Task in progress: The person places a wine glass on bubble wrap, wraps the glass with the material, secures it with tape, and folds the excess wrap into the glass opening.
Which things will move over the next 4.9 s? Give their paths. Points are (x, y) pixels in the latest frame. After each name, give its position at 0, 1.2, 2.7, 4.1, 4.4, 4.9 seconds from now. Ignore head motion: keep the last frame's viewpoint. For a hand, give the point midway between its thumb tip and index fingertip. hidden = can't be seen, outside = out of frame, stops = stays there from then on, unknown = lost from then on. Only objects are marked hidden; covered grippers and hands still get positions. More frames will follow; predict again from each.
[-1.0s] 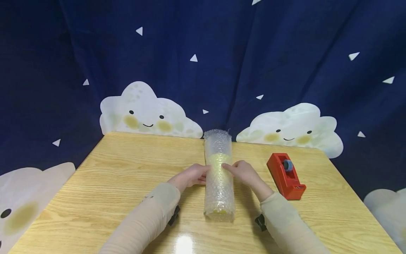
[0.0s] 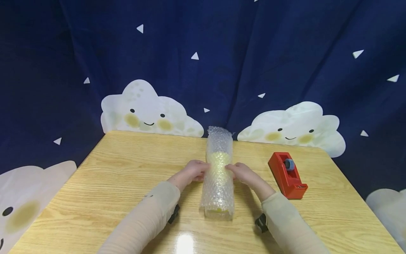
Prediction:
right hand: (230, 170) (235, 163) (232, 170) (226, 167) (225, 168) (239, 170)

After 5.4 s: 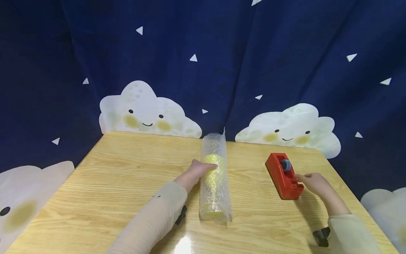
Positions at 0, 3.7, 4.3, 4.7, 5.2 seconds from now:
right hand: (300, 176) (299, 194) stops

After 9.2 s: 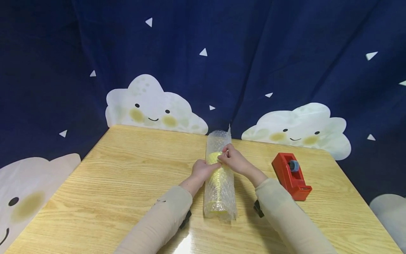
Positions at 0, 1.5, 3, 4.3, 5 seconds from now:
yellow glass in bubble wrap: (219, 176) (219, 175) (220, 175) (219, 173) (223, 150)
left hand: (217, 165) (217, 164) (216, 163) (215, 162) (216, 149)
right hand: (223, 155) (227, 159) (230, 159) (225, 163) (229, 150)

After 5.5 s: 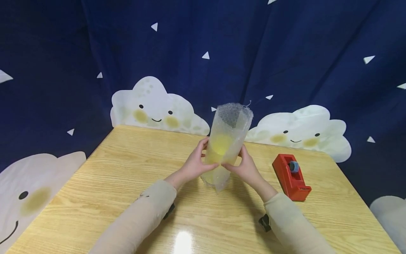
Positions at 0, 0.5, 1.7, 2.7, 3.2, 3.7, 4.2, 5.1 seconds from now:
yellow glass in bubble wrap: (225, 147) (226, 147) (221, 154) (220, 158) stops
left hand: (216, 150) (214, 139) (217, 143) (219, 140) (217, 142) (219, 140) (218, 141) (222, 142)
right hand: (229, 152) (230, 153) (232, 145) stops

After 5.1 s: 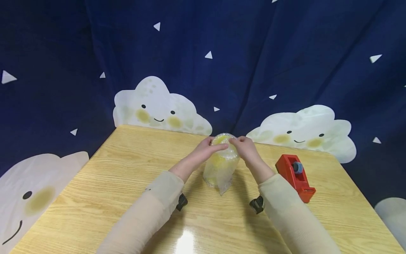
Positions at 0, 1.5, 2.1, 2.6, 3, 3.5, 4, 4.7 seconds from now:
left hand: (225, 142) (222, 142) (220, 148) stops
right hand: (234, 142) (229, 144) (230, 149) (229, 149) (230, 149) (232, 148) stops

